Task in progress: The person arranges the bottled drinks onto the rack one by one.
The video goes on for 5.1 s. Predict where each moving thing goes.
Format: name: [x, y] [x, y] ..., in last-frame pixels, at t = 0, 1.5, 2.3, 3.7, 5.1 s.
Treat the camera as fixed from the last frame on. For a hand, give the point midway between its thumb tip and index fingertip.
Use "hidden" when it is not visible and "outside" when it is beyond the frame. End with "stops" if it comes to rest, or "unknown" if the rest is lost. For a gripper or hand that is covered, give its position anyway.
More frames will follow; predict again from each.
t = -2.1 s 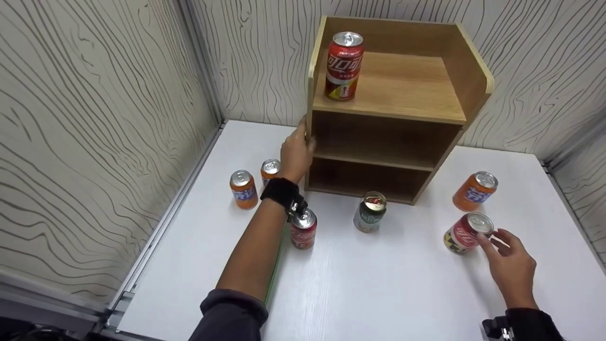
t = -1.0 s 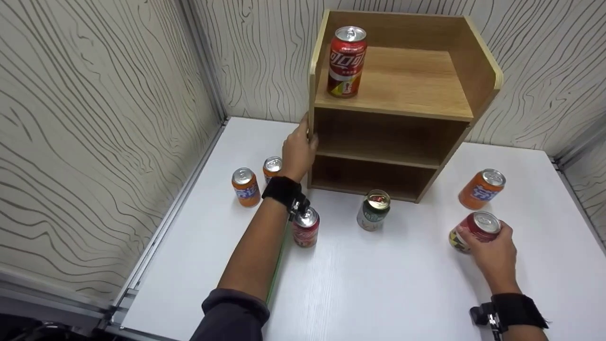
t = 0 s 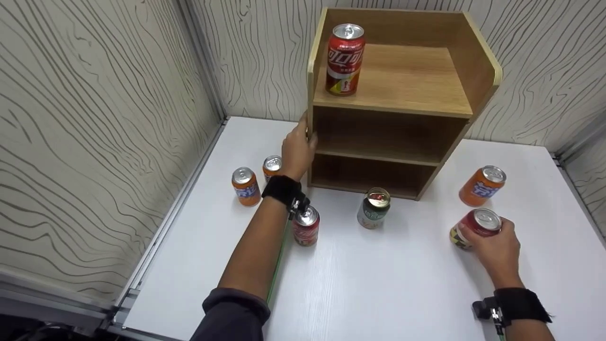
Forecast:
red Coca-Cola can: [474, 229] [489, 223] [504, 210] [526, 176] [549, 116]
right hand: [488, 230] [502, 223] [517, 207] [542, 170] [567, 102]

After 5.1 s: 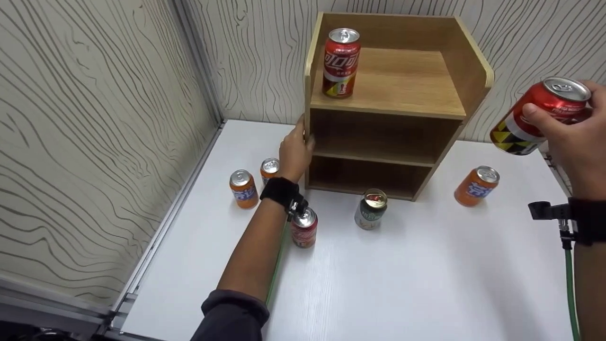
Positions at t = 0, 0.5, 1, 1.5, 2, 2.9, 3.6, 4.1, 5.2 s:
red Coca-Cola can: [539, 117] [530, 101] [517, 78] [499, 65] [468, 59] [439, 55] [424, 55] [411, 55] [401, 63]
right hand: [556, 103] [545, 87] [531, 63] [512, 48] [479, 45] [446, 41] [431, 40] [418, 41] [409, 49]

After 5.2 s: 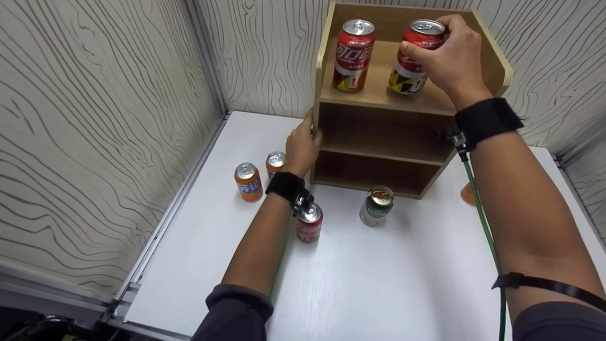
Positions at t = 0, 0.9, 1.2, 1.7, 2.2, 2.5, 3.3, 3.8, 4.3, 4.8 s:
right hand: [425, 44] [422, 46] [423, 47] [422, 47] [421, 49] [420, 48] [429, 49] [433, 51] [434, 54] [438, 62]

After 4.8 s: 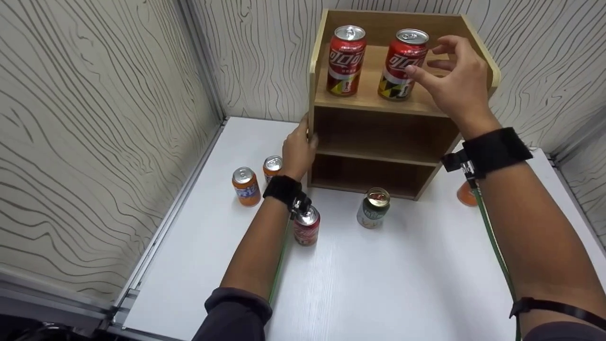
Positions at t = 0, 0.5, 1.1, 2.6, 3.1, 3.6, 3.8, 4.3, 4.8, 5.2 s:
right hand: [428, 65] [432, 71] [436, 81] [458, 96] [463, 107] [472, 119] [474, 122] [482, 132] [491, 140] [495, 146]

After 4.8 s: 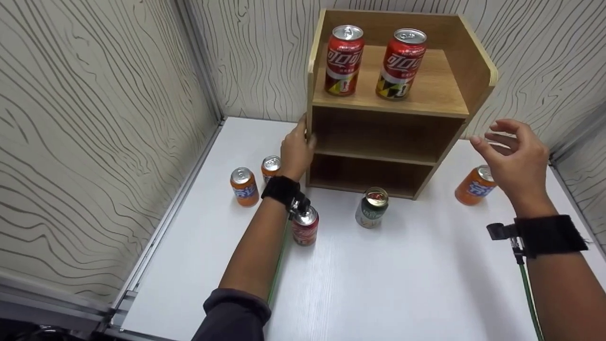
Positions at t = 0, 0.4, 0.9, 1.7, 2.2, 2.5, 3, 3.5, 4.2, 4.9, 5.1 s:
right hand: [489, 139] [492, 145] [500, 151] [505, 157] [506, 160] [507, 163] [509, 168] [511, 173] [510, 178] [506, 183] [505, 183]

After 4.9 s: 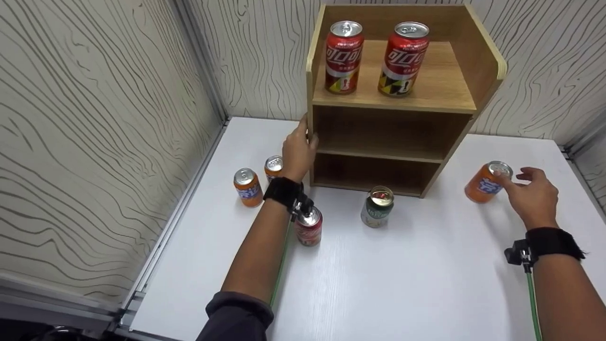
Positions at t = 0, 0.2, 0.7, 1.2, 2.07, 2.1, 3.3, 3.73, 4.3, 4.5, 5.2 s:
orange Fanta can: [488, 182] [488, 182] [488, 182] [488, 182] [488, 182] [488, 182] [494, 173] [493, 164] [482, 156] [475, 153] [434, 150]
right hand: [518, 179] [517, 180] [513, 182] [509, 181] [505, 179] [505, 179] [509, 169] [509, 159] [496, 150] [488, 148] [446, 143]

